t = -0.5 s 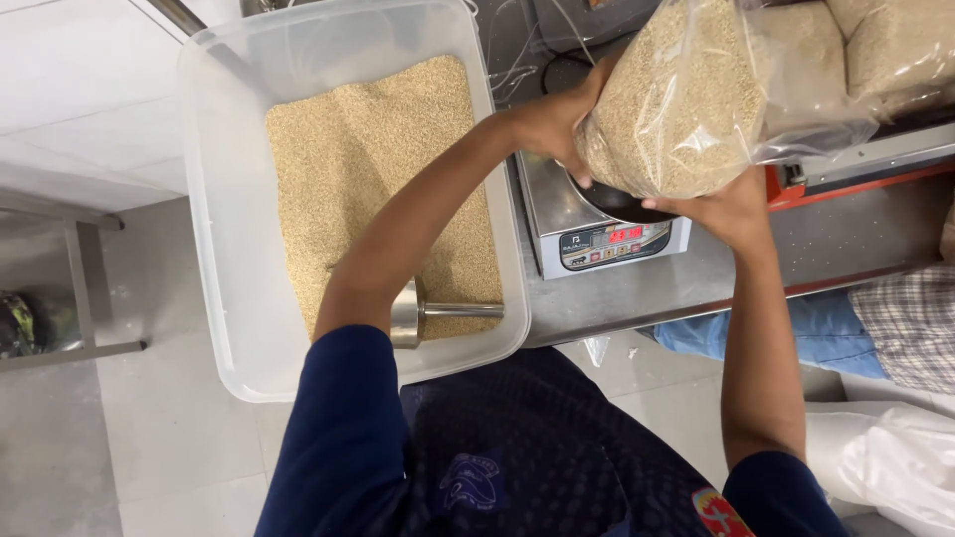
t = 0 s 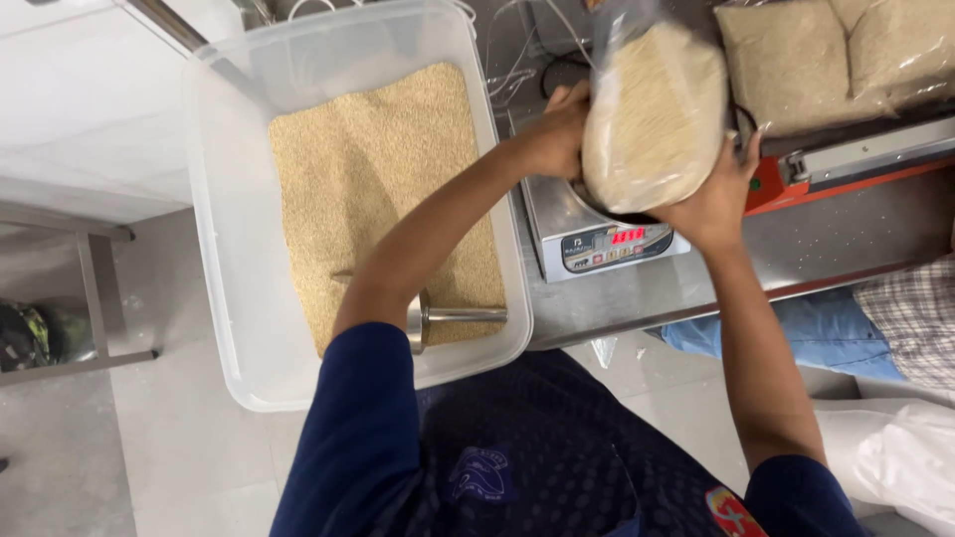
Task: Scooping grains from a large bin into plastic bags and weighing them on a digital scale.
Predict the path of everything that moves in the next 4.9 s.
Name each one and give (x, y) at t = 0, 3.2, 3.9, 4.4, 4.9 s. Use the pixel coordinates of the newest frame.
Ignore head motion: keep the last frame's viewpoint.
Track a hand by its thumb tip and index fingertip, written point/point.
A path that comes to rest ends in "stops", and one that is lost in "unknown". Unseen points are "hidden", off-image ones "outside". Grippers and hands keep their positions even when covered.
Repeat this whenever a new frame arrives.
clear plastic bag of grains: (654, 116) (671, 139) stops
metal grain scoop: (416, 321) (416, 321) (353, 305) (349, 303) (401, 301)
left hand: (593, 171)/(625, 117) (545, 83)/(520, 63) (362, 222)/(353, 197) (360, 224)/(352, 199) (349, 212)/(338, 192)
right hand: (632, 191)/(690, 129) (882, 185)/(876, 169) (489, 305)/(489, 301) (492, 299)/(493, 279) (509, 305)/(502, 302)

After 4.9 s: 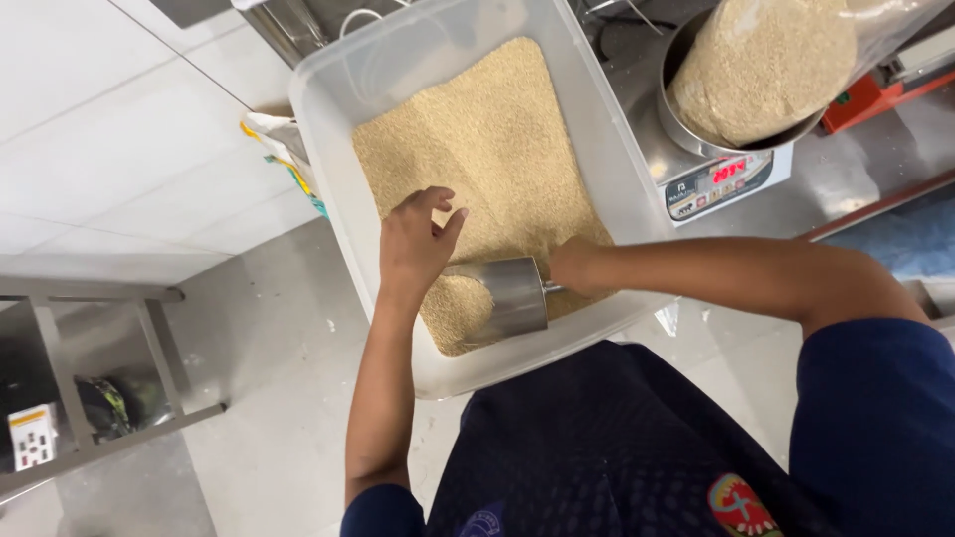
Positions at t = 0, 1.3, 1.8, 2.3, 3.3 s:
clear plastic bag of grains: (764, 69) (801, 79) (745, 85) (745, 83) (743, 103)
metal grain scoop: (501, 297) hidden hidden (903, 14) outside
left hand: (465, 212)/(450, 195) outside outside outside (771, 6)/outside

